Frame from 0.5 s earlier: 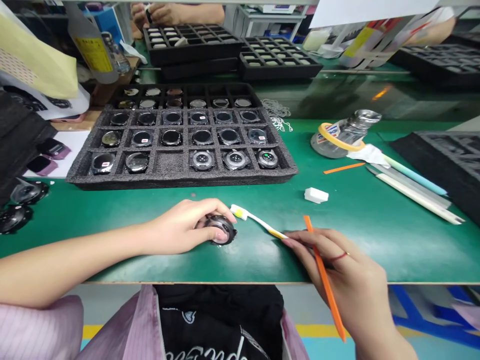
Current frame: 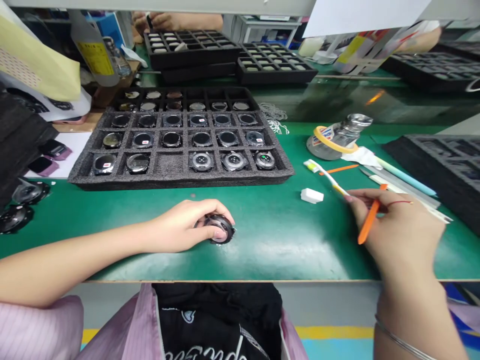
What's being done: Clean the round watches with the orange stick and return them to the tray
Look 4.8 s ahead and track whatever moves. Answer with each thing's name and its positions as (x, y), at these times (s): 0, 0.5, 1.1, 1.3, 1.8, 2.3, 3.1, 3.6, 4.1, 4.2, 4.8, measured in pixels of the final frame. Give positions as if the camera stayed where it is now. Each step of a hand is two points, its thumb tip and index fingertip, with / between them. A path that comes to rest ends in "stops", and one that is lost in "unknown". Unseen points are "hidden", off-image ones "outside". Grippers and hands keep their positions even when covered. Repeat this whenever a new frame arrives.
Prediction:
round black watch: (218, 228) (215, 224) (216, 221) (215, 220) (216, 218) (218, 216) (219, 220) stops
long orange stick: (372, 213) (433, 146) (390, 193) (302, 261) (276, 277) (256, 280) (266, 254) (273, 262) (307, 259) (300, 261) (295, 274)
left hand: (225, 234)/(231, 227) (225, 228)/(234, 223) (224, 229)/(228, 222) (225, 229)/(226, 220) (227, 225)/(224, 221) (228, 220)/(226, 218) (228, 225)/(230, 220) (231, 235)/(230, 227) (232, 232)/(231, 226) stops
right hand: (343, 195)/(348, 193) (390, 127)/(382, 132) (320, 164)/(322, 167) (246, 233)/(250, 241) (246, 243)/(246, 252) (240, 248)/(239, 256) (235, 223)/(235, 218) (245, 234)/(236, 232) (242, 227)/(246, 232) (244, 230)/(247, 237) (247, 234)/(253, 249)

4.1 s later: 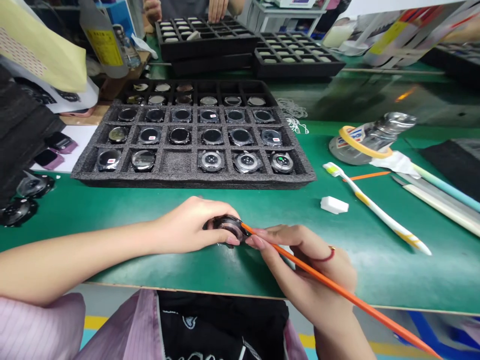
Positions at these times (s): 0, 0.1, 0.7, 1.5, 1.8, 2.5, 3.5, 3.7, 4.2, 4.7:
long orange stick: (334, 286) (324, 286) (316, 300) (297, 316) (406, 272) (346, 318) (328, 305) (387, 264) (405, 319) (281, 310)
white and yellow toothbrush: (375, 207) (375, 207) (375, 207) (375, 207) (375, 207) (321, 260) (299, 261) (366, 226) (396, 213) (396, 213)
left hand: (241, 241)/(240, 234) (241, 241)/(239, 233) (240, 239)/(237, 232) (238, 235)/(238, 230) (237, 236)/(243, 228) (238, 243)/(226, 238) (234, 239)/(223, 235) (236, 241)/(224, 236) (232, 235)/(240, 223) (231, 234)/(238, 222)
right hand: (254, 237)/(259, 245) (255, 241)/(260, 250) (258, 245)/(266, 264) (249, 256)/(249, 271) (370, 216)/(341, 206) (324, 272)/(302, 258) (312, 254)/(300, 256) (349, 225)/(353, 221) (325, 242)/(305, 230) (252, 260)/(256, 274)

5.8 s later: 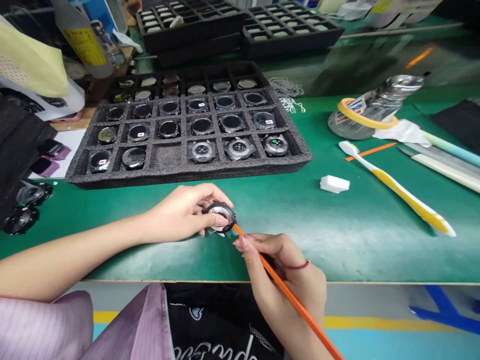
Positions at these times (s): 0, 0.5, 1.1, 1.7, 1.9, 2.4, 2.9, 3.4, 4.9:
round black watch: (220, 217) (220, 217) (219, 218) (218, 217) (218, 215) (218, 218) (219, 219) (223, 231) (224, 225)
long orange stick: (285, 290) (287, 287) (289, 273) (322, 298) (432, 219) (328, 285) (375, 247) (463, 218) (324, 267)
white and yellow toothbrush: (393, 185) (393, 185) (393, 185) (393, 185) (393, 185) (278, 243) (317, 208) (407, 183) (382, 185)
left hand: (227, 222)/(229, 209) (227, 221)/(230, 208) (227, 222)/(228, 210) (227, 221)/(229, 209) (225, 218)/(232, 213) (224, 218)/(234, 218) (222, 219)/(233, 218) (233, 240)/(239, 226) (232, 234)/(239, 218)
right hand: (243, 238)/(247, 251) (245, 236)/(248, 249) (240, 224)/(243, 236) (286, 241)/(271, 243) (380, 183)/(398, 167) (278, 236)/(286, 238) (301, 212)/(321, 219) (393, 170)/(416, 190) (249, 227)/(264, 244)

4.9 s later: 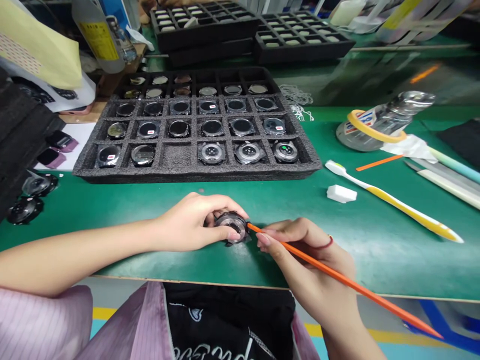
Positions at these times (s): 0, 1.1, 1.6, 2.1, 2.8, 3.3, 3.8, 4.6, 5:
long orange stick: (336, 276) (413, 283) outside outside (298, 280) (306, 282) (306, 286) (297, 291) (319, 288)
right hand: (258, 231)/(273, 248) (307, 230)/(308, 229) outside (423, 94)/(424, 99) (261, 246)/(264, 253) (263, 242)/(270, 256) (263, 241)/(266, 255) (263, 245)/(265, 260) (263, 240)/(266, 255)

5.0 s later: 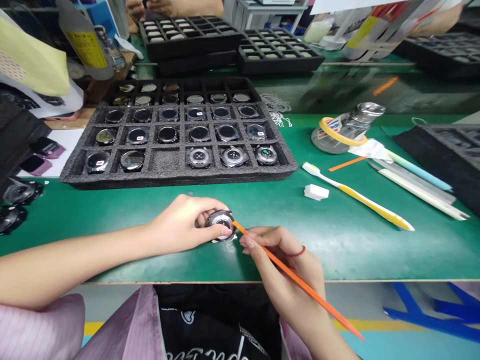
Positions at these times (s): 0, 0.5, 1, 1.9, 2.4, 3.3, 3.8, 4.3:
long orange stick: (294, 277) (301, 265) (288, 287) (282, 264) (337, 216) (251, 249) (259, 256) (257, 243)
small white sponge block: (316, 192) (316, 192) (316, 192) (316, 192) (313, 192) (226, 217) (229, 222) (229, 215)
right hand: (246, 238)/(250, 251) (247, 230)/(255, 246) (247, 242)/(250, 254) (238, 235)/(242, 246) (303, 192)/(301, 190) (231, 217)/(231, 229) (237, 225)/(234, 230) (238, 211)/(234, 216)

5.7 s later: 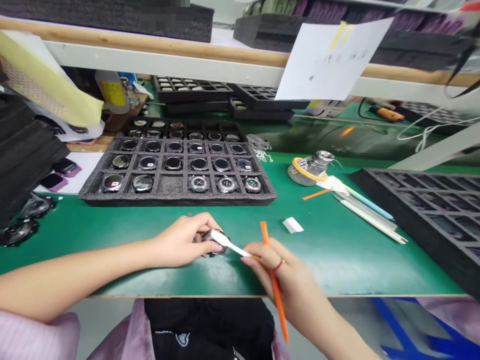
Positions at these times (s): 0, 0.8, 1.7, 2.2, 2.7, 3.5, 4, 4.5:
long orange stick: (275, 281) (308, 291) (296, 300) (327, 297) (377, 197) (386, 185) (278, 268) (276, 286)
white and yellow toothbrush: (259, 260) (282, 255) (271, 271) (297, 263) (288, 239) stops
left hand: (224, 248)/(218, 237) (223, 241)/(215, 231) (225, 240)/(215, 227) (224, 241)/(214, 227) (223, 244)/(228, 225) (222, 246)/(226, 238) (222, 248)/(224, 241) (225, 248)/(223, 242)
right hand: (259, 247)/(251, 246) (271, 258)/(266, 259) (255, 262)/(257, 276) (283, 263)/(284, 262) (357, 165)/(321, 181) (330, 167)/(323, 173) (244, 248)/(242, 252) (246, 259)/(247, 266)

